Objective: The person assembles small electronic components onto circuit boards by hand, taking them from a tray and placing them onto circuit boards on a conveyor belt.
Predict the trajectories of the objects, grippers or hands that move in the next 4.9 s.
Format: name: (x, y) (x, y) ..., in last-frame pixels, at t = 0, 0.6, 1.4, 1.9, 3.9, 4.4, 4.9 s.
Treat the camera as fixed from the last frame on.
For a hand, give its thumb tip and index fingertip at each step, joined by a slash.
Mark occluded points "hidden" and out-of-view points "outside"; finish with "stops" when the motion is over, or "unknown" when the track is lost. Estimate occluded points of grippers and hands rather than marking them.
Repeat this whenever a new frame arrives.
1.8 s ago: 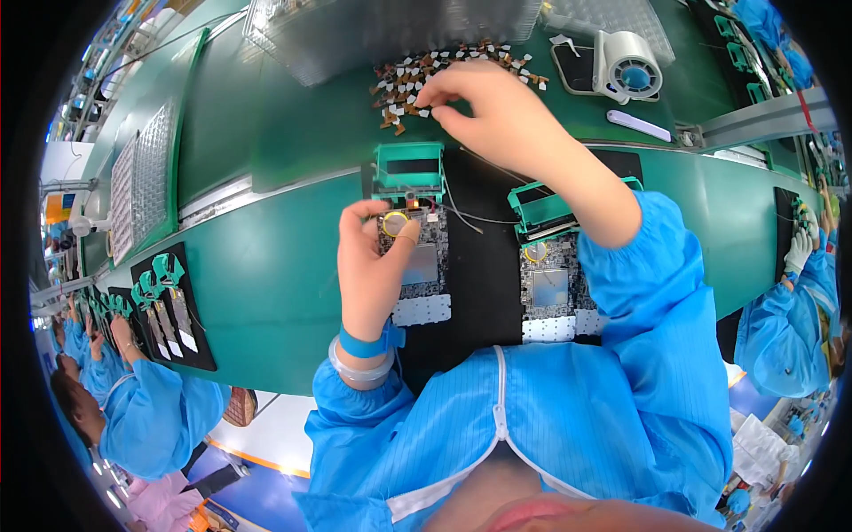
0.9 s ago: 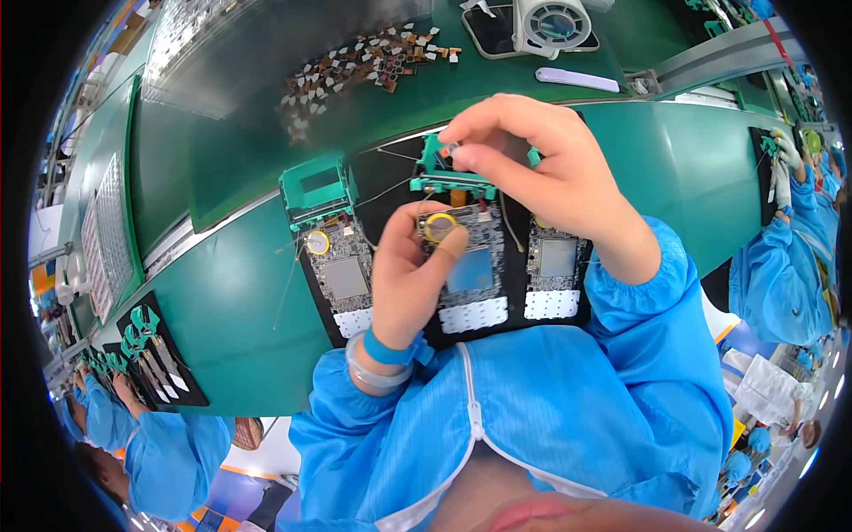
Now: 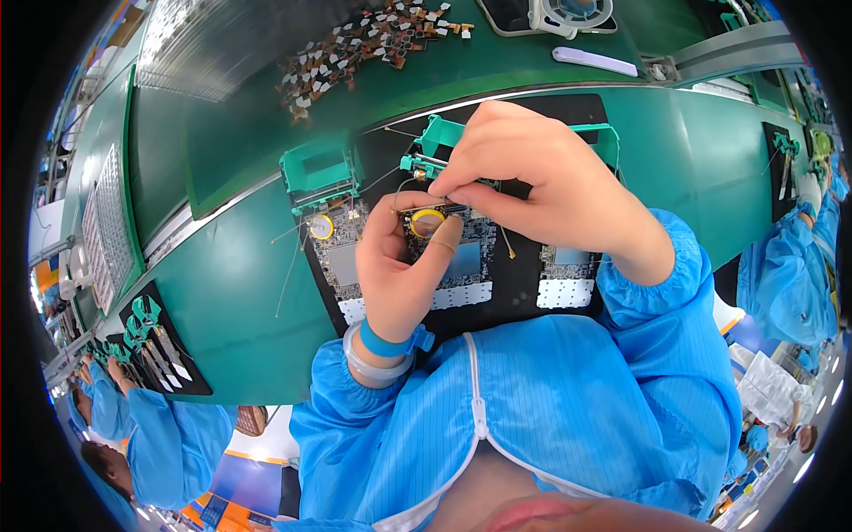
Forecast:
circuit board with green housing: (459, 239) (459, 241) (465, 237) (476, 217) (476, 207) stops
circuit board with green housing: (572, 253) (572, 253) (572, 253) (572, 253) (591, 227) (570, 213) (569, 214)
small flex cable component: hidden hidden hidden hidden (574, 145) (578, 184) (580, 183)
left hand: (456, 226)/(434, 197) (449, 218)/(431, 197) (455, 220)/(432, 200) (457, 199)/(432, 179) (582, 245)/(558, 207) (573, 213)/(561, 185) (574, 212)/(563, 183)
right hand: (465, 196)/(448, 190) (484, 202)/(435, 167) (480, 200)/(449, 180) (451, 107)/(435, 70) (582, 150)/(584, 139) (590, 182)/(593, 176) (592, 181)/(595, 175)

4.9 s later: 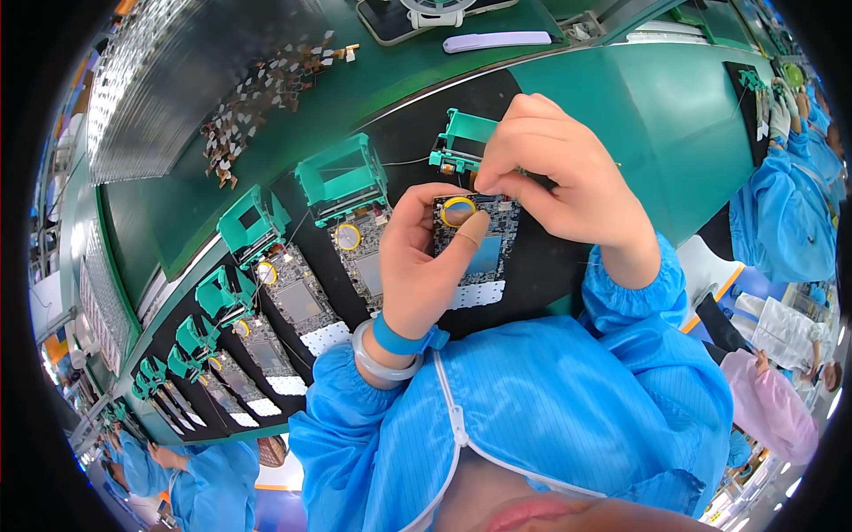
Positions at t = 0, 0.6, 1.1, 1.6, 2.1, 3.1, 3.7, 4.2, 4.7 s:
circuit board with green housing: (479, 229) (478, 227) (479, 205) (482, 217) stops
circuit board with green housing: (210, 382) (210, 382) (210, 382) (210, 382) (210, 382) (210, 382) (205, 372) (184, 375) (181, 384)
black foam tray: (406, 219) (406, 219) (406, 219) (406, 219) (419, 223) (402, 244) (304, 339) stops
black foam tray: (236, 360) (236, 360) (236, 360) (236, 360) (257, 338) (239, 344) (214, 373) stops
small flex cable component: (477, 193) (478, 192) (467, 173) hidden hidden hidden hidden hidden hidden
small flex cable component: hidden hidden hidden hidden hidden hidden (153, 228) (163, 209) (155, 376)
left hand: (485, 225)/(464, 192) (474, 206)/(449, 187) (476, 205)/(448, 174) (229, 344)/(211, 328) (199, 380)/(195, 390) (196, 375)/(192, 375) (210, 358)/(199, 350) (190, 364)/(179, 350) (189, 373)/(176, 360)
right hand: (496, 184)/(491, 179) (499, 194)/(467, 160) (503, 163)/(489, 129) (555, 80)/(554, 77) (556, 155)/(552, 110) (463, 191)/(479, 135) (222, 252)/(206, 253) (173, 210)/(172, 201) (163, 370)/(154, 369)

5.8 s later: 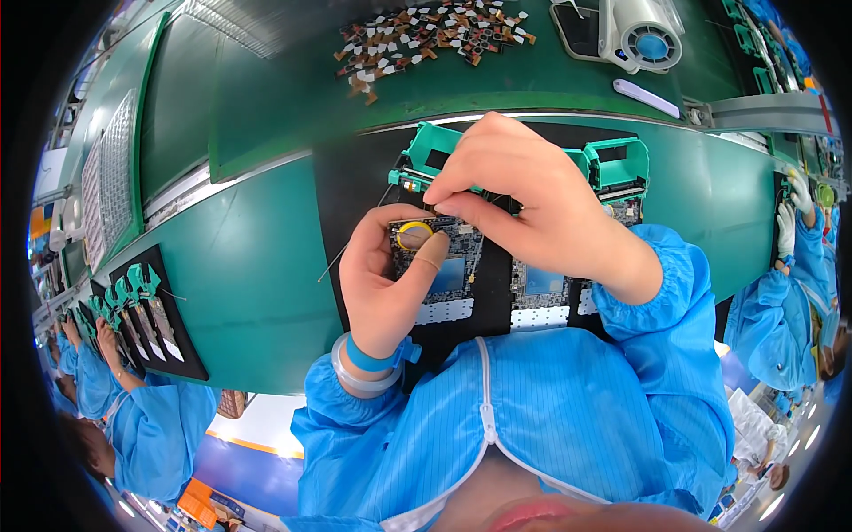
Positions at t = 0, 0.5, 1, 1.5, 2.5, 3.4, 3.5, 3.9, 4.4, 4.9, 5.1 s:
circuit board with green housing: (445, 250) (448, 252) (448, 252) (441, 252) (357, 234) stops
circuit board with green housing: (539, 269) (539, 269) (539, 269) (539, 269) (539, 269) (541, 236) (539, 241) (533, 243) (526, 246) (526, 249) (530, 253)
small flex cable component: hidden hidden hidden hidden (464, 48) (528, 61) (520, 112) (558, 177) (534, 205) (536, 213) (534, 212)
left hand: (439, 243)/(421, 209) (445, 246)/(424, 213) (445, 247)/(424, 214) (432, 240)/(416, 217) (373, 222)/(349, 207) (531, 238)/(507, 206) (530, 235)/(509, 199) unknown
right hand: (451, 206)/(441, 197) (452, 213)/(442, 204) (454, 218)/(443, 206) (469, 229)/(432, 201) (480, 108)/(472, 50) (540, 75)/(534, 54) (545, 116)/(533, 95) (575, 187)/(559, 171) (554, 206)/(537, 193) (556, 219)/(530, 199) (553, 223)/(525, 195)

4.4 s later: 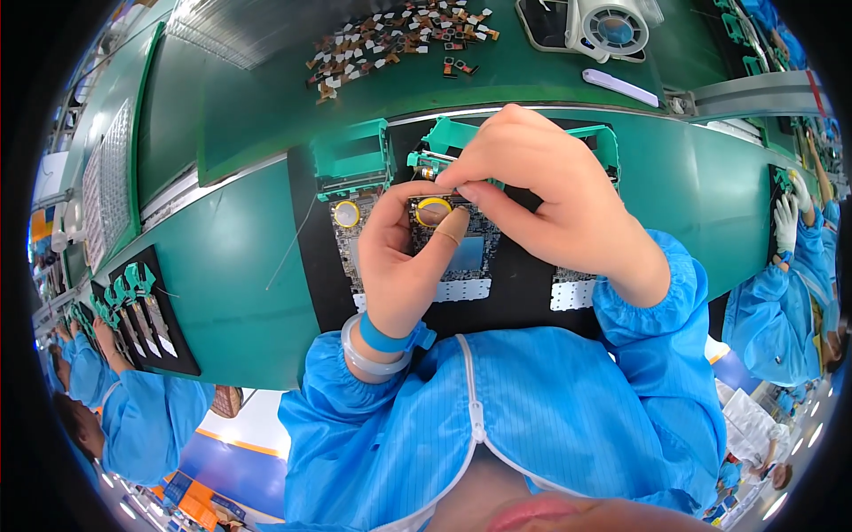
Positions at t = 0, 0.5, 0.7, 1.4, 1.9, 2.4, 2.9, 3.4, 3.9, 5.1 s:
circuit board with green housing: (461, 229) (461, 231) (465, 234) (466, 233) (354, 251) (344, 243) stops
circuit board with green housing: (575, 273) (575, 273) (575, 273) (575, 273) (575, 273) (575, 273) (528, 266) (494, 268) (498, 264) hidden
small flex cable component: (465, 68) (465, 68) (465, 68) (465, 68) (371, 60) (405, 90) (535, 155) (515, 204) (508, 211) (505, 206)
left hand: (462, 221)/(442, 185) (462, 221)/(441, 188) (458, 217)/(440, 197) (460, 216)/(435, 191) (377, 239)/(351, 212) (411, 323)/(404, 271) (524, 285)/(504, 227) (503, 263)/(490, 201) (504, 262)/(487, 209) unknown
right hand: (480, 190)/(457, 180) (486, 202)/(453, 185) (485, 206)/(448, 182) (481, 198)/(452, 179) (376, 63)/(372, 50) (411, 101)/(400, 73) (555, 172)/(540, 144) (547, 207)/(530, 193) (538, 216)/(525, 200) (527, 213)/(518, 198)

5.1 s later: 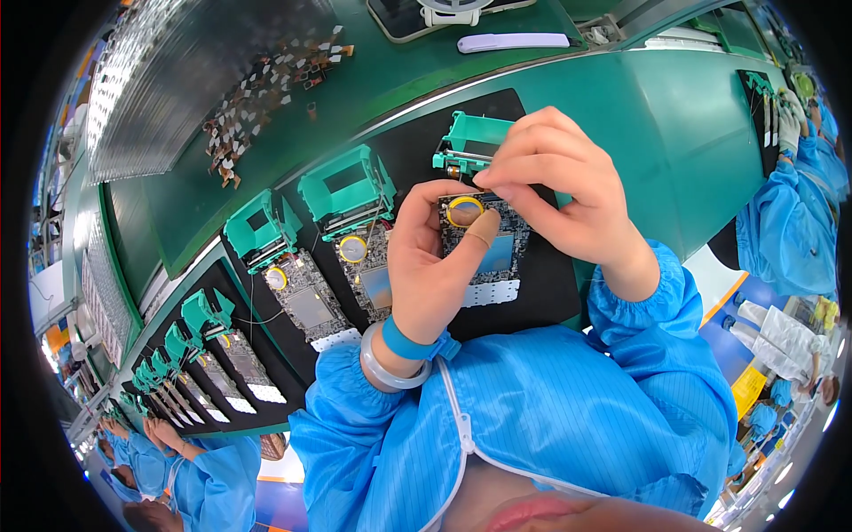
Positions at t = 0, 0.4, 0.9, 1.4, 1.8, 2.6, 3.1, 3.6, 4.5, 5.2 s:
circuit board with green housing: (296, 282) (296, 282) (296, 282) (296, 282) (296, 282) (429, 211) (250, 350) (250, 350) hidden hidden
circuit board with green housing: (366, 253) (366, 253) (366, 253) (366, 253) (366, 253) (457, 205) (346, 283) (178, 422) hidden hidden
circuit board with green housing: hidden (488, 231) (482, 215) (498, 212) (504, 189) (546, 167) (243, 360) (243, 360) hidden hidden
circuit board with green housing: (180, 380) (180, 380) (180, 380) (180, 380) (180, 380) (181, 390) (168, 388) (149, 395) (149, 399) (147, 407)
circuit board with green housing: (236, 348) (236, 348) (236, 348) (236, 348) (236, 348) (234, 344) (243, 395) stops
black foam tray: (406, 233) (406, 233) (406, 233) (406, 233) (406, 233) (481, 204) (255, 360) (255, 360) hidden hidden
black foam tray: (218, 354) (218, 354) (218, 354) (218, 354) (249, 344) (249, 342) (229, 360) stops
small flex cable component: (483, 188) (489, 205) (469, 181) hidden hidden hidden hidden hidden hidden hidden
small flex cable component: hidden hidden hidden hidden hidden hidden hidden (161, 250) (144, 386) (151, 388)
right hand: (500, 187)/(489, 178) (511, 205)/(486, 181) (512, 152)/(497, 122) (489, 145)/(491, 124) (543, 117)/(542, 112) (585, 166)/(579, 137) (195, 258)/(174, 240) (158, 247)/(153, 238) (148, 379)/(139, 385) (161, 385)/(141, 384)

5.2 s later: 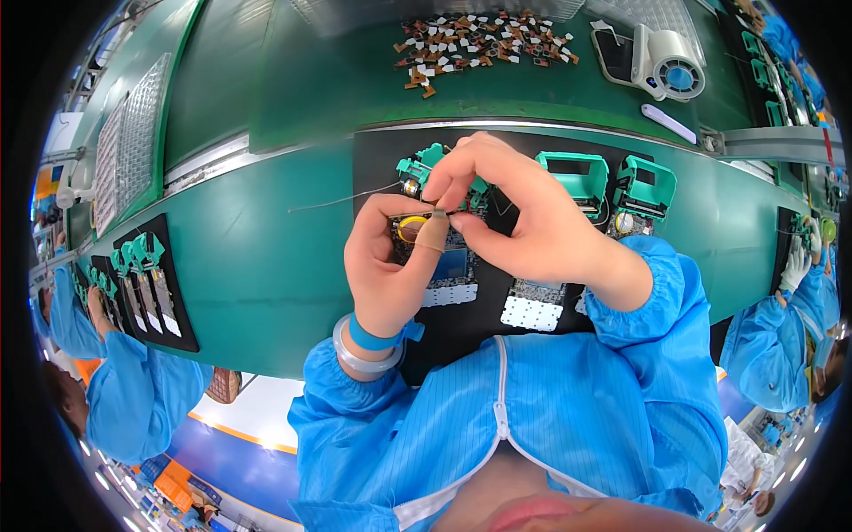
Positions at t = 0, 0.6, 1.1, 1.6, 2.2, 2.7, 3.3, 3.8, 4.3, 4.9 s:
circuit board with green housing: (446, 239) (434, 226) (450, 227) stops
circuit board with green housing: (549, 253) (549, 253) (549, 253) (550, 239) (538, 243) (541, 244) (540, 245) (535, 246) (368, 270) (369, 260)
circuit board with green housing: (634, 215) (634, 215) (634, 215) (634, 215) (634, 215) (634, 215) (634, 215) (634, 215) (634, 215) (538, 306)
small flex cable component: hidden (420, 82) (499, 75) (611, 207) (548, 211) (549, 210) (552, 214) (543, 216) hidden hidden
small flex cable component: hidden hidden hidden hidden hidden hidden hidden hidden (391, 42) (522, 145)
left hand: (440, 223)/(425, 205) (416, 193)/(388, 182) (511, 242)/(501, 224) (560, 245)/(536, 211) (538, 237)/(521, 201) (544, 239)/(527, 202) (542, 238)/(525, 205) (533, 231)/(519, 212) (365, 262)/(346, 217) (519, 321)/(503, 257)
right hand: (467, 219)/(437, 191) (437, 86)/(446, 82) (512, 85)/(505, 62) (623, 212)/(630, 198) (565, 213)/(550, 205) (566, 211)/(557, 202) (573, 216)/(559, 205) (560, 226)/(552, 198) (407, 47)/(402, 35) (538, 171)/(538, 146)

